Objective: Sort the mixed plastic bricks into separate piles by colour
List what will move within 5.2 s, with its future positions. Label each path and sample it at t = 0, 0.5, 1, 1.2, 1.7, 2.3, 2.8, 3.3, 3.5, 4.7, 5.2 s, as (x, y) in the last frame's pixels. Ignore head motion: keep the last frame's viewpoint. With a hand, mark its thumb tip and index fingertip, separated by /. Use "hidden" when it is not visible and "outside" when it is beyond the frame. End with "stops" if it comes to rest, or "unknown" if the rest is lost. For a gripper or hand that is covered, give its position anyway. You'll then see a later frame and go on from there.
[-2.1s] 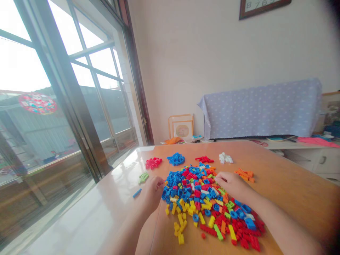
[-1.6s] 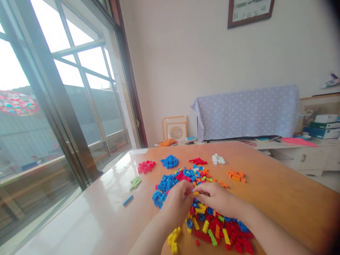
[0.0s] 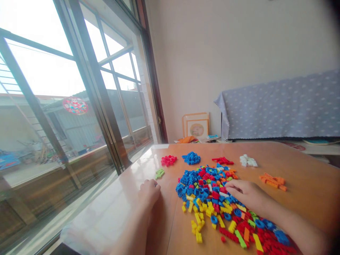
long blue brick: (155, 183) (154, 178) (219, 189) (218, 186) (264, 175) (293, 198) stops
left hand: (156, 186)/(156, 186) (158, 175)/(159, 174) (217, 190)/(213, 179) (212, 187)/(206, 176) (195, 179)/(194, 176) (193, 177)/(191, 177) (194, 180)/(194, 180) (216, 202)/(211, 185) (209, 196)/(208, 190) (207, 195)/(206, 193) (206, 194)/(206, 193)
right hand: (228, 189)/(229, 195) (228, 187)/(230, 194) (221, 194)/(213, 192) (224, 189)/(222, 193) (268, 179)/(276, 189) (293, 202)/(304, 212) (286, 195)/(286, 197) (231, 195)/(229, 190) (219, 194)/(217, 190) (214, 166)/(216, 163) (215, 172)/(214, 171)

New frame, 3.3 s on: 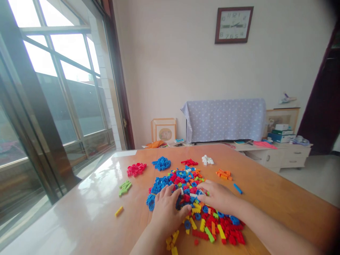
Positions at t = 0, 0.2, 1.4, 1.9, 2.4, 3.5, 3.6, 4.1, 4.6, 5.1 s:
long blue brick: hidden hidden hidden hidden hidden (187, 190) (187, 191) (188, 193) (229, 170) (231, 177)
left hand: (189, 207)/(183, 191) (183, 203)/(181, 197) (180, 202)/(180, 200) (180, 202)/(179, 200) (181, 200)/(181, 195) (185, 197)/(187, 194) (185, 197)/(187, 194) (185, 197)/(188, 194) (182, 193)/(183, 193) (180, 192)/(180, 193)
right hand: (200, 196)/(198, 191) (191, 198)/(189, 194) (184, 170)/(185, 167) (185, 176)/(184, 175) unknown

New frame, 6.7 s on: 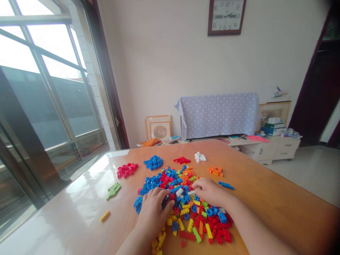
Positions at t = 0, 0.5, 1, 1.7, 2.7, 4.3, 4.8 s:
left hand: (173, 201)/(172, 195) (176, 209)/(172, 192) (166, 198)/(167, 194) (164, 197)/(166, 194) (157, 189)/(158, 186) (130, 187)/(133, 183) unknown
right hand: (196, 192)/(194, 192) (185, 207)/(178, 189) (191, 192)/(187, 191) (190, 193)/(187, 194) (190, 198)/(183, 195) (189, 193)/(184, 193) (189, 193)/(184, 194)

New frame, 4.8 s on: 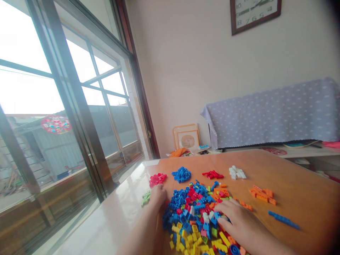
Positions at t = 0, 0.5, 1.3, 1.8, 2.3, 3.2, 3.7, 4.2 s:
small blue brick: hidden hidden (213, 215) (206, 213) (173, 179) hidden hidden hidden
right hand: (222, 217)/(216, 217) (222, 215)/(216, 216) (215, 216)/(216, 217) (213, 215)/(215, 221) (217, 207)/(219, 215) (222, 201)/(222, 209) stops

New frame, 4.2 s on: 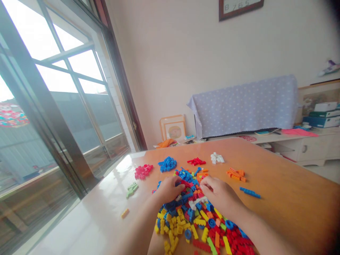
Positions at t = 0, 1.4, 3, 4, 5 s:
long blue brick: hidden (193, 194) hidden hidden (255, 193)
left hand: (185, 186)/(183, 187) (187, 197)/(190, 199) (178, 188)/(181, 190) (172, 190)/(173, 188) (192, 206)/(195, 198)
right hand: (204, 185)/(203, 190) (197, 197)/(192, 195) unknown

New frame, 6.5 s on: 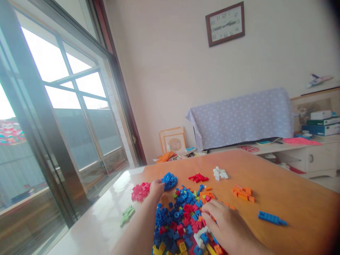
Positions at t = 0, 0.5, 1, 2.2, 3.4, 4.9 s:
left hand: (165, 181)/(163, 181) (168, 198)/(168, 198) (194, 243)/(198, 228) (191, 239)/(197, 227) (195, 236)/(199, 232) (178, 212)/(176, 210)
right hand: (206, 214)/(203, 218) (213, 211)/(209, 215) (214, 221)/(209, 222) (208, 229)/(203, 230) (203, 238)/(208, 238) (197, 221)/(194, 218)

